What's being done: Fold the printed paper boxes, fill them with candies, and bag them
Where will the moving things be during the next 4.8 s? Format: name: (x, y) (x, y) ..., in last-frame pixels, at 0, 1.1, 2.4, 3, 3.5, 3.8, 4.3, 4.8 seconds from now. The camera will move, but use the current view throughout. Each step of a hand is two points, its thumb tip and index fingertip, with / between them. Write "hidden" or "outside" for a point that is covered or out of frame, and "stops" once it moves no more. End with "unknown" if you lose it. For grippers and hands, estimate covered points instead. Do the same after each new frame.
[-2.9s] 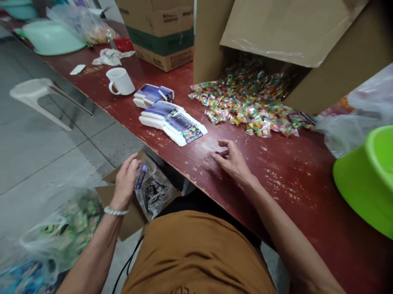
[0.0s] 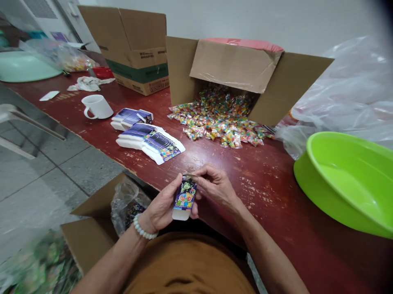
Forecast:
purple printed paper box: (185, 196) (190, 197) (184, 189) (177, 181) (182, 182) (186, 188) (188, 190) (186, 191)
colorful wrapped candy: hidden hidden hidden (236, 151) (226, 157) stops
left hand: (184, 175)/(197, 188) (190, 179)/(193, 167) (191, 177)/(188, 170) (183, 174)/(177, 167) (190, 186)/(187, 171) (190, 191)/(191, 171) (192, 196)/(196, 173) (192, 187)/(185, 173)
right hand: (192, 178)/(191, 180) (191, 174)/(196, 180) (221, 152)/(219, 148) (236, 150)/(235, 149) (192, 180)/(189, 180) (196, 186)/(190, 187) (201, 191)/(190, 190) (204, 173)/(203, 171)

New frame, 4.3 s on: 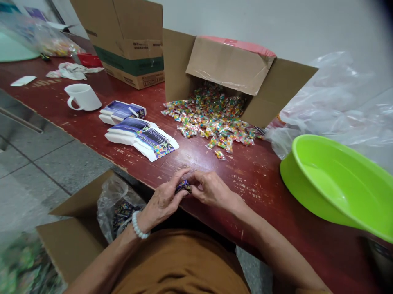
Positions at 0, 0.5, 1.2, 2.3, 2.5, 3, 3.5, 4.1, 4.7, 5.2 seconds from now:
purple printed paper box: (183, 186) (181, 187) (184, 197) (181, 200) (181, 199) (180, 198) (179, 197) (178, 198) (178, 183) (168, 172)
colorful wrapped candy: (219, 155) (219, 155) (219, 155) (219, 155) (219, 155) (219, 155) (219, 155) (219, 155) (219, 152) (209, 160)
left hand: (186, 192)/(191, 170) (186, 184)/(179, 170) (182, 182)/(186, 172) (186, 181)/(178, 170) (183, 177)/(186, 178) (180, 172)/(190, 172) (183, 174)/(188, 173) (184, 174)/(188, 172) (182, 173)/(176, 167) (166, 170)/(164, 165)
right hand: (195, 188)/(184, 187) (199, 169)/(198, 168) (191, 180)/(189, 178) (192, 184)/(190, 184) (192, 183)/(189, 184) (188, 180)/(187, 182) (188, 182)/(188, 186) (187, 181)/(188, 185) (217, 154)/(218, 149) (211, 160)/(213, 158)

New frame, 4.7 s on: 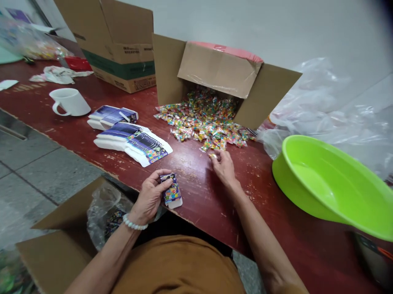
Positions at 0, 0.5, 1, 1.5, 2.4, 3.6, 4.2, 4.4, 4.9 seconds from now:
purple printed paper box: (171, 189) (161, 178) (170, 178) (173, 192) (169, 195) (167, 201) (166, 201) (165, 197) (143, 208)
colorful wrapped candy: (212, 155) (203, 163) (186, 170) hidden hidden hidden hidden hidden hidden
left hand: (175, 180)/(169, 173) (159, 177)/(157, 171) (165, 190)/(170, 185) (183, 199)/(183, 183) (171, 176)/(177, 185) (169, 176)/(184, 179) (167, 175)/(182, 184) (165, 174)/(179, 177) (147, 193)/(156, 187)
right hand: (211, 158)/(211, 152) (205, 164)/(207, 161) (191, 171)/(188, 169) (180, 180)/(177, 172) (174, 182)/(174, 182) (172, 182)/(172, 184) (171, 185)/(170, 187) (161, 214)/(165, 182) (148, 224)/(153, 179)

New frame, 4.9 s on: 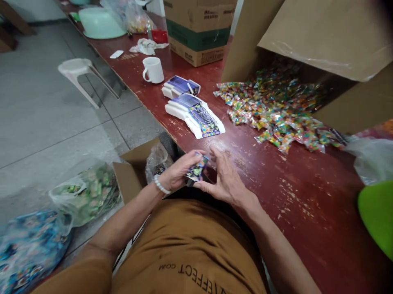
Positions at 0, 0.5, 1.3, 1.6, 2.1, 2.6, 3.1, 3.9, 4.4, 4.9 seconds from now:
purple printed paper box: (204, 120) (206, 122) (208, 121) (219, 153) (221, 165) (229, 159) (223, 169) (219, 168) (218, 168) (216, 159)
left hand: (205, 157)/(209, 156) (204, 131)/(200, 117) (208, 129)/(204, 124) (219, 151)/(211, 148) (235, 183)/(233, 184) (238, 165)/(231, 152) (235, 157)/(231, 153) (232, 145)/(237, 152) (233, 146)/(236, 153) (228, 153)/(217, 143)
right hand: (199, 183)/(211, 148) (220, 166)/(220, 157) (223, 164)/(221, 156) (234, 148)/(237, 141) (229, 165)/(240, 138) (239, 155)/(238, 154) (242, 154)/(240, 158) (233, 156)/(232, 157) (230, 163)/(227, 159) (286, 145)/(282, 140)

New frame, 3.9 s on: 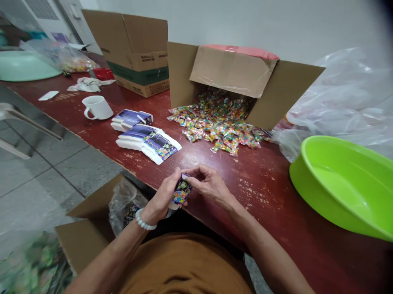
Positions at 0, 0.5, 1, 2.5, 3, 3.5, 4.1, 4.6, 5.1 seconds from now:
purple printed paper box: (181, 192) (182, 191) (181, 180) (193, 197) (192, 196) (180, 198) hidden hidden hidden
left hand: (183, 169)/(193, 172) (184, 169)/(193, 173) (184, 175)/(175, 167) (195, 179)/(201, 187) (188, 171)/(204, 175) (186, 176)/(190, 178) (136, 170)/(135, 164) (168, 155)/(159, 150) unknown
right hand: (186, 178)/(187, 179) (184, 187)/(181, 183) (233, 151)/(231, 148) (197, 183)/(195, 179) (195, 180)/(196, 183) (176, 214)/(181, 183) (191, 192)/(192, 182) (195, 187)/(193, 182) (197, 176)/(199, 168)

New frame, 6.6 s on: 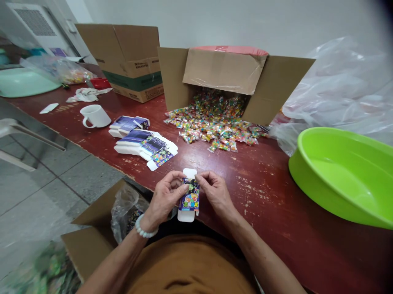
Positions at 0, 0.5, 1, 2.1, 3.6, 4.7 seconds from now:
purple printed paper box: (190, 196) (188, 197) (190, 195) (173, 180) (190, 189) (185, 195)
left hand: (191, 186)/(186, 179) (190, 183)/(184, 178) (193, 179)/(198, 179) (182, 171)/(172, 167) (195, 198)/(199, 181) (184, 171)/(198, 178)
right hand: (197, 177)/(197, 181) (196, 179)/(196, 180) (193, 180)/(194, 180) (208, 151)/(210, 143) (198, 176)/(194, 178) (191, 183)/(185, 182)

